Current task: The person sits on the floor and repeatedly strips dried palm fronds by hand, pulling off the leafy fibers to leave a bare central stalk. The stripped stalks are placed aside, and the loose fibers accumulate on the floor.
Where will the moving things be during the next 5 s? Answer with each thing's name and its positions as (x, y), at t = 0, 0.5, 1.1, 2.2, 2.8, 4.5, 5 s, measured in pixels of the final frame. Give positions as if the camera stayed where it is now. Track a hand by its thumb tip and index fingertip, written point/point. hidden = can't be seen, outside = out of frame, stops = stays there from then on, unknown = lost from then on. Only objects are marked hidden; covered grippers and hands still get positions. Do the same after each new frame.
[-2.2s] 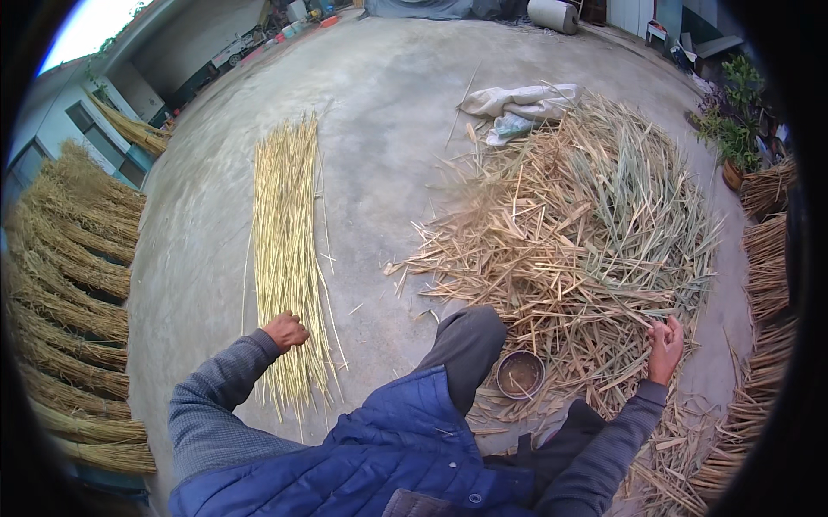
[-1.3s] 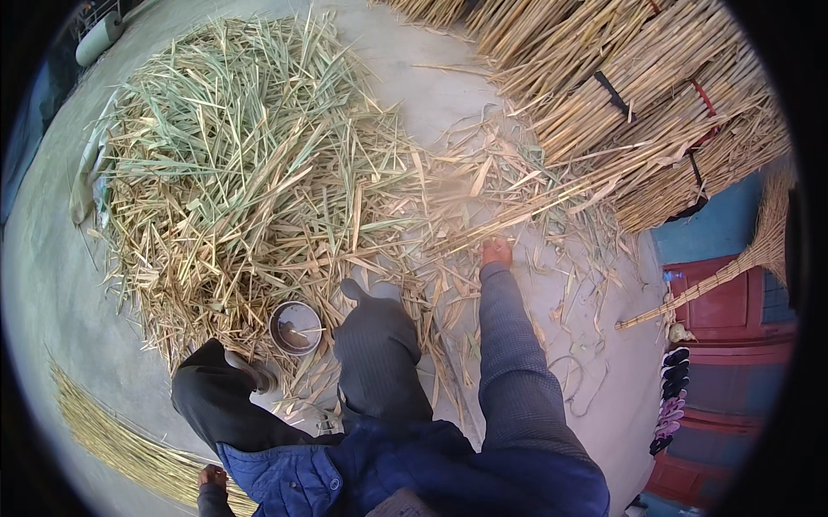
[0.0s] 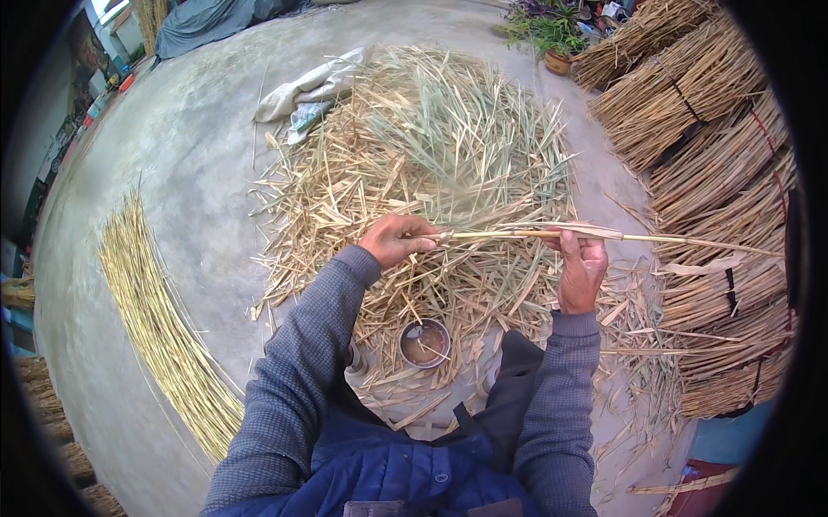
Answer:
long dried stalk with green leafy tip: (589, 234) (541, 245) (539, 235) (529, 243) (495, 237) (499, 236) (468, 232)
left hand: (434, 248)/(432, 238) (367, 190)/(366, 194) (446, 235)/(439, 231) (457, 247)/(452, 234) (444, 252)/(441, 232) (441, 232)/(433, 216) (428, 248)/(422, 236)
right hand: (567, 231)/(567, 224) (560, 235)/(560, 232) (516, 231)/(512, 230) (496, 232)/(493, 238) (521, 226)/(516, 233) (506, 231)/(502, 236) (519, 228)/(510, 233)

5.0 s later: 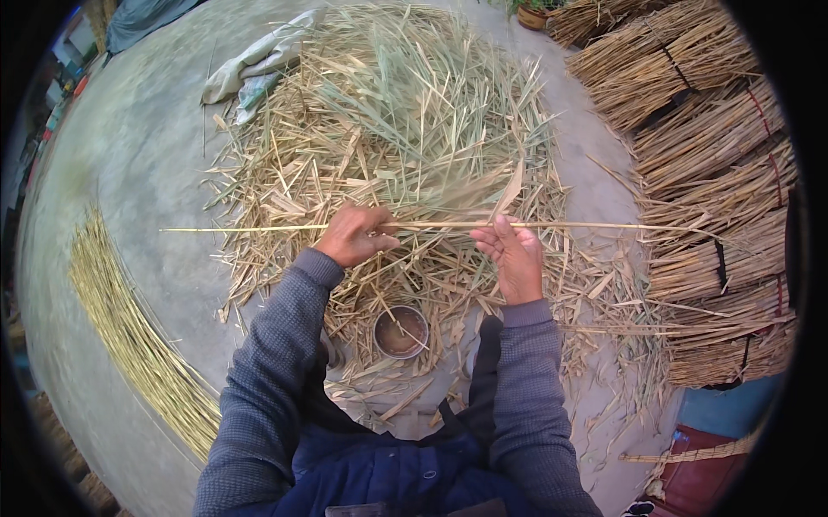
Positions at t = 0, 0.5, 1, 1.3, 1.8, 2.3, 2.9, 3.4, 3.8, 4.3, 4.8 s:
long dried stalk with green leafy tip: (440, 225) (460, 233) (443, 229) (434, 221) (459, 225) (467, 234) (438, 217) (454, 228) (452, 229) (454, 231) (463, 218)
left hand: (393, 243)/(385, 228) (418, 238)/(413, 238) (400, 224)/(390, 207) (383, 230)/(372, 222) (425, 238)/(420, 227) (367, 178)/(362, 178) (366, 221)/(359, 216) (428, 234)/(421, 228) (440, 234)/(434, 229) (391, 195)/(377, 180) (389, 213)/(382, 208)
right hand: (501, 216)/(491, 220) (474, 224)/(465, 226) (483, 221)/(475, 222) (518, 213)/(509, 215) (485, 219)/(478, 222) (476, 224)/(473, 228) (518, 214)/(513, 216) (488, 225)/(486, 221) (487, 225)/(483, 224) (485, 226)/(483, 228) (507, 229)/(505, 219)

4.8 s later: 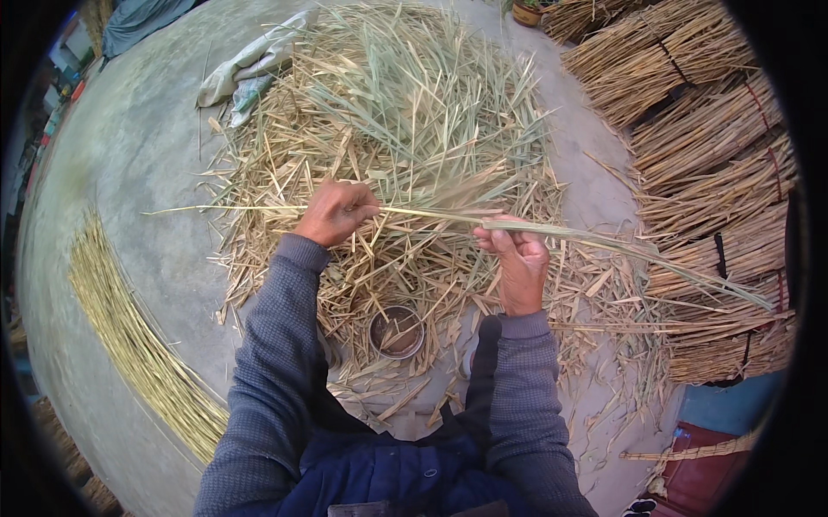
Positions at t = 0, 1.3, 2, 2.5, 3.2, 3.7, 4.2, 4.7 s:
long dried stalk with green leafy tip: (453, 217) (434, 216) (434, 236) (419, 230) (405, 236) (407, 225) (403, 221) (401, 219)
left hand: (379, 213)/(372, 209) (393, 215)/(383, 209) (405, 180)/(401, 179) (432, 235)/(423, 229) (444, 246)/(437, 237) (354, 166)/(350, 166) (360, 188)/(348, 175) (397, 229)/(387, 218)
right hand: (497, 228)/(495, 218) (510, 226)/(506, 224) (486, 236)/(484, 230) (482, 229)/(479, 226) (486, 232)/(483, 232) (495, 234)/(493, 232) (511, 234)/(509, 231) (515, 232)/(512, 229)

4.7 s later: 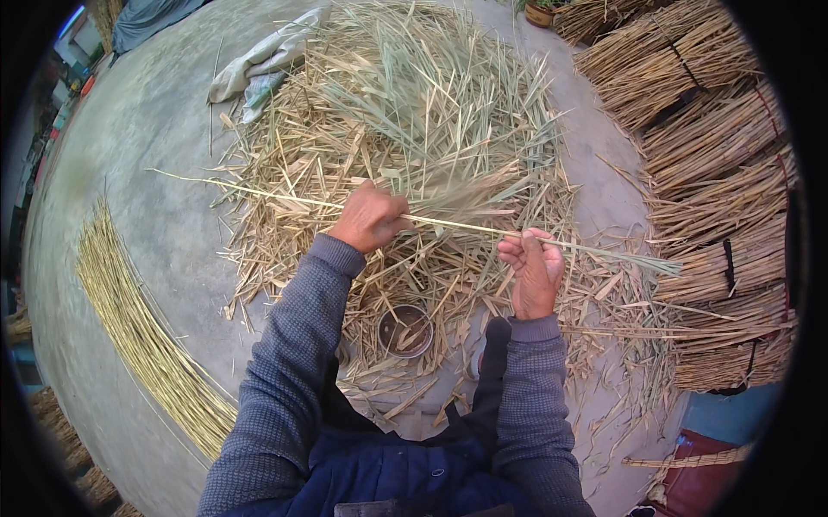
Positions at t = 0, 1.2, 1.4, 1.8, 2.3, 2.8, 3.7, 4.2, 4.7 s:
long dried stalk with green leafy tip: (414, 218) (409, 216) (407, 221) (409, 222) (374, 217) (321, 221) (282, 223) (251, 233) hidden
left hand: (410, 228)/(399, 216) (424, 221)/(414, 215) (453, 241)/(447, 228) (443, 211)/(436, 208) (452, 237)/(442, 230) (450, 257)/(434, 246) (416, 249)/(409, 238) (412, 257)/(403, 238) (216, 371)/(212, 371)
right hand: (528, 234)/(525, 231) (512, 230)/(508, 227) (499, 232)/(497, 228) (489, 236)/(489, 232) (478, 229)/(478, 218) (494, 221)/(489, 228) (460, 244)/(454, 240) (460, 241)/(454, 241) (474, 263)/(473, 248)

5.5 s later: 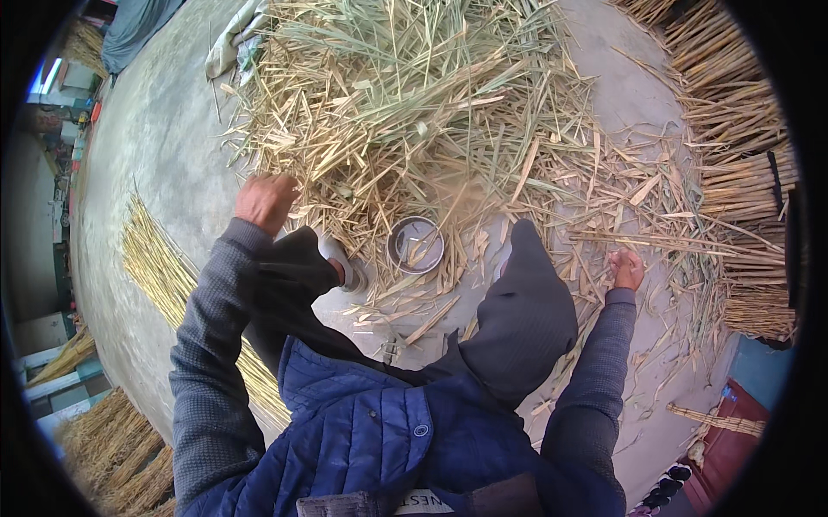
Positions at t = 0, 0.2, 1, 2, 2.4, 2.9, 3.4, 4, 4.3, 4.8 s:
long dried tan stalk: (679, 246) (679, 246) (694, 250) (547, 79) (486, 81) (482, 80) (441, 96) (527, 83) (544, 64) (519, 77)
left hand: (297, 202)/(290, 194) (399, 240)/(388, 231) (425, 240)/(425, 232) (354, 130)/(347, 119) (276, 122)/(268, 121) (333, 130)/(324, 129) (367, 137)/(366, 133) (325, 113)/(306, 124) (374, 141)/(365, 131) (340, 156)/(331, 145)
right hand: (623, 250)/(625, 250) (643, 255)/(645, 260) (666, 254)/(667, 257) (520, 82)/(522, 95) (464, 86)/(468, 97) (445, 89)/(448, 98) (458, 98)/(462, 102) (450, 106)/(456, 115) (407, 107)/(413, 116) (478, 77)/(478, 85)

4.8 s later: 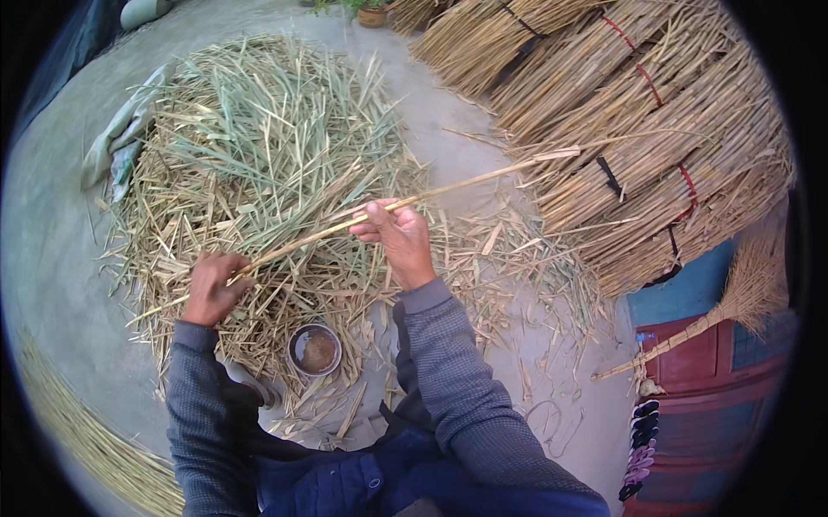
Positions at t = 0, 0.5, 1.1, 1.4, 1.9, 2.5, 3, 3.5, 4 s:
long dried tan stalk: (408, 202) (311, 236) (335, 229) (342, 223) (312, 235) (312, 236) (325, 233) (308, 238) (333, 224)
left hand: (250, 281)/(241, 272) (276, 259)/(265, 251) (205, 239)/(196, 235) (256, 263)/(246, 259) (292, 256)/(281, 248) (287, 253)/(280, 248) (273, 264)/(263, 251) (237, 235)/(234, 236) (210, 238)/(198, 232)
right hand: (373, 203)/(367, 207) (340, 212)/(340, 224) (352, 211)/(352, 218) (346, 210)/(344, 215) (323, 228)/(321, 229) (335, 219)/(329, 224) (346, 211)/(345, 219) (356, 206)/(352, 214) (366, 205)/(365, 207)

